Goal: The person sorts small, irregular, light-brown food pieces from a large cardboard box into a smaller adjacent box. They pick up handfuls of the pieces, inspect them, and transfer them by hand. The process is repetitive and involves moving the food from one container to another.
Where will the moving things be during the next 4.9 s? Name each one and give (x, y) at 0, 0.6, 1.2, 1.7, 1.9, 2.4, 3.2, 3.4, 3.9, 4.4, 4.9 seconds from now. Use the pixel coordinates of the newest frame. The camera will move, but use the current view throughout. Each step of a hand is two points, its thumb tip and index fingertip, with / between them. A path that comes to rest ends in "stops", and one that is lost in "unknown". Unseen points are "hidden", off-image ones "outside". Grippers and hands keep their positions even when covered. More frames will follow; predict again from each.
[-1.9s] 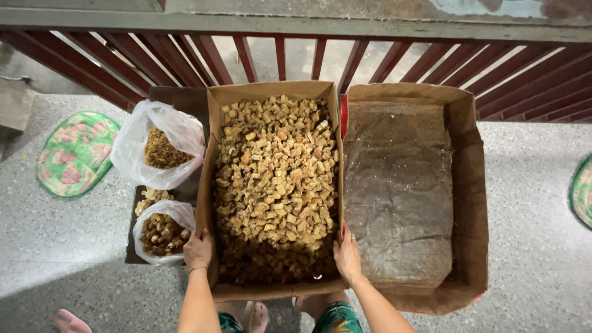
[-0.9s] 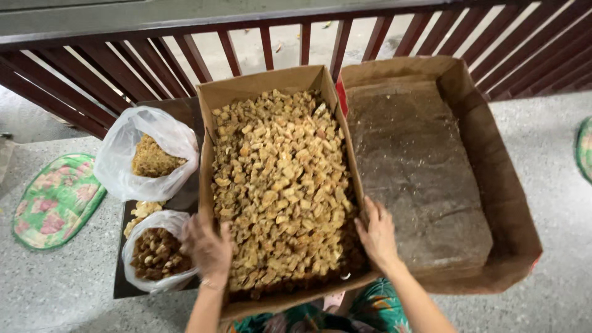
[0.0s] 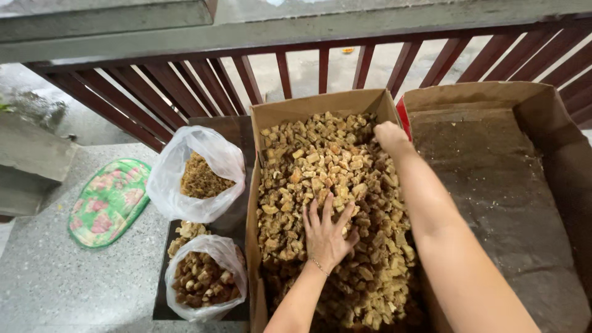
light-brown food piece with a white end: hidden hidden hidden hidden hidden hidden hidden hidden (361, 224) (359, 241) (370, 275)
small whitish food piece: hidden hidden hidden (368, 219) (368, 219) (368, 219) (206, 240) (174, 236) (179, 225) hidden hidden
left hand: (356, 232)/(352, 200) (355, 229)/(350, 201) (360, 232)/(338, 202) (353, 230)/(346, 208) (352, 228)/(347, 208) (355, 230)/(349, 208) (212, 235)/(215, 234) (173, 236)/(170, 234) (179, 225)/(177, 228) (284, 255)/(285, 238) (364, 290)/(367, 272)
right hand: (376, 139)/(380, 137) (379, 141)/(371, 127) (371, 169)/(365, 164) (397, 150)/(392, 147) (395, 147)/(395, 150) (381, 197)/(375, 196) (374, 231)/(377, 213) (365, 237)/(369, 215) (361, 235)/(364, 217) (362, 253)/(367, 235) (374, 286)/(376, 264)

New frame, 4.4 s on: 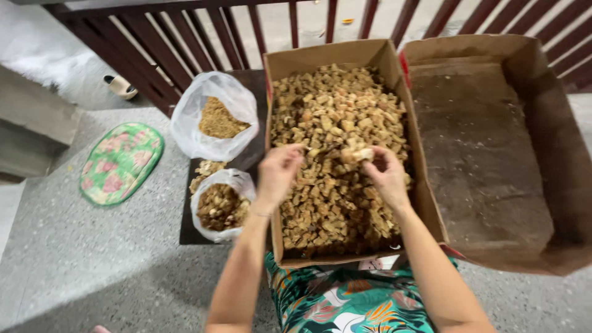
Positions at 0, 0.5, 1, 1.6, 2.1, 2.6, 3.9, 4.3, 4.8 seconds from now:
light-brown food piece with a white end: (364, 154) (373, 172) (372, 175) (367, 178) (364, 171) (365, 177) (374, 180) (376, 181) (376, 191)
left hand: (300, 159)/(301, 144) (369, 182)/(371, 167) (374, 183)/(371, 169) (360, 173)/(360, 171) (360, 171)/(360, 167) (357, 174)/(362, 167) (371, 178)/(375, 174) (369, 183)/(372, 171) (371, 187)/(371, 186)
right hand: (365, 164)/(370, 150) (376, 184)/(378, 166) (377, 183)/(373, 170) (373, 186)/(371, 177) (374, 178)/(369, 171) (373, 180)/(372, 171) (383, 182)/(378, 173) (390, 182)/(381, 176) (386, 187)/(377, 190)

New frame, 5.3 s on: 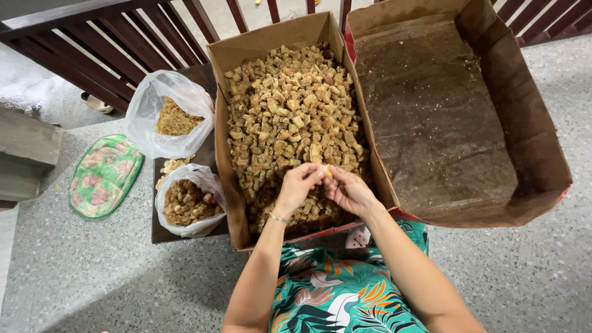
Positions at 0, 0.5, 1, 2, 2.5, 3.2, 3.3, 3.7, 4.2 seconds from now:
light-brown food piece with a white end: (327, 172) (332, 179) (420, 131) (413, 122) stops
handful of light-brown food pieces: hidden hidden hidden (308, 154) (328, 155) (320, 164) (320, 163) (319, 168) (325, 168)
left hand: (319, 173)/(323, 169) (313, 171)/(304, 158) (285, 159)/(291, 154) (296, 150)/(303, 151) (321, 159)/(322, 150) (315, 171)/(314, 156) (318, 172)/(314, 153) (312, 162)/(313, 158) (307, 158)/(313, 156)
right hand: (333, 167)/(326, 172) (341, 177)/(337, 178) (417, 140)/(425, 128) (312, 156)/(310, 145) (337, 150)/(328, 147) (333, 160)/(325, 158) (326, 164)/(322, 164) (330, 165)/(323, 161) (339, 160)/(336, 154)

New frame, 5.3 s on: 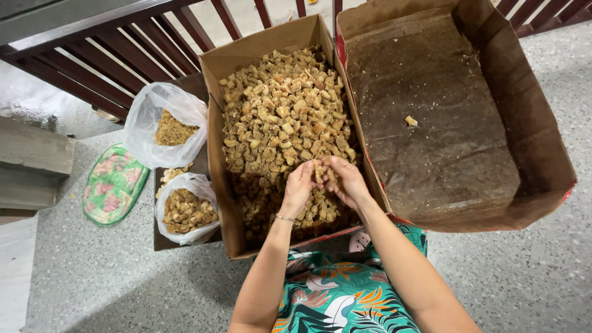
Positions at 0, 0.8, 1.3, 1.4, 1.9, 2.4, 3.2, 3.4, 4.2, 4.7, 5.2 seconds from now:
handful of light-brown food pieces: (324, 174) (325, 176) (324, 178) (323, 177) (328, 178) (342, 169) (437, 137) (442, 133) stops
handful of light-brown food pieces: hidden hidden hidden hidden hidden hidden hidden hidden (314, 161) (313, 173) (317, 167)
left hand: (310, 162)/(321, 163) (300, 159)/(318, 163) (323, 175)/(321, 156) (322, 176)/(317, 152) (315, 169)/(319, 163) (336, 171)/(339, 152) (317, 197)/(308, 174) (309, 197)/(299, 179) (269, 168)/(282, 166) (299, 155)/(309, 150) (295, 148)/(302, 141)
right hand: (333, 159)/(324, 161) (331, 168)/(324, 163) (329, 164)/(321, 164) (327, 166)/(321, 165) (330, 164)/(324, 166) (354, 154)/(340, 151) (407, 125)/(425, 110) (338, 145)/(344, 132) (323, 147)/(310, 140) (339, 146)/(308, 146) (342, 144)/(313, 143)

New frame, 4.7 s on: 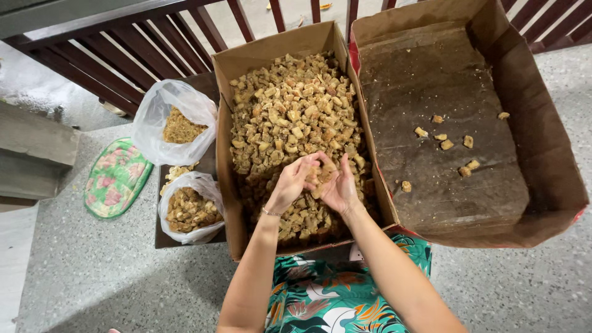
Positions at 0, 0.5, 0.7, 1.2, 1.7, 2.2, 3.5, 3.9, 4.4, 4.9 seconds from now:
handful of light-brown food pieces: (321, 179) (324, 173) (326, 173) (323, 177) (325, 175) (332, 173) (442, 148) (432, 160) stops
handful of light-brown food pieces: hidden hidden hidden hidden hidden hidden hidden (277, 174) (322, 176) (316, 175)
left hand: (308, 159)/(318, 155) (304, 153)/(311, 146) (315, 177)/(310, 163) (310, 168)/(308, 164) (181, 205)/(178, 206) (277, 184)/(275, 172) (300, 179)/(297, 157) (281, 182)/(279, 162) (319, 176)/(314, 163) (315, 175)/(312, 157)
right hand: (348, 153)/(316, 151) (351, 151)/(321, 148) (354, 152)/(322, 146) (343, 153)/(315, 152) (336, 156)/(325, 157) (359, 154)/(328, 149) (421, 139)/(448, 124) (330, 158)/(321, 152) (339, 155)/(316, 157) (321, 168)/(314, 166)

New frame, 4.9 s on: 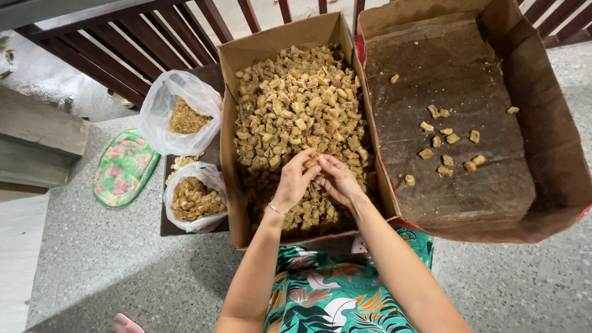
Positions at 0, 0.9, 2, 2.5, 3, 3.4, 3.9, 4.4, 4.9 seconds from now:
handful of light-brown food pieces: (318, 166) (337, 167) (428, 141) stops
handful of light-brown food pieces: hidden hidden hidden (327, 168) (337, 160) (341, 160) (334, 160) (338, 162) (347, 162)
left hand: (316, 166)/(314, 148) (325, 157)/(329, 141) (316, 184)/(315, 162) (322, 165)/(329, 149) (320, 182)/(310, 156) (302, 175)/(298, 163) (328, 147)/(333, 143) (321, 145)/(324, 137) (303, 180)/(296, 165)
right hand: (323, 159)/(316, 157) (344, 146)/(329, 148) (343, 145)/(340, 141) (341, 147)/(324, 147) (357, 145)/(332, 141) (348, 147)/(340, 139) (353, 145)/(327, 144) (355, 145)/(333, 141) (360, 147)/(350, 141)

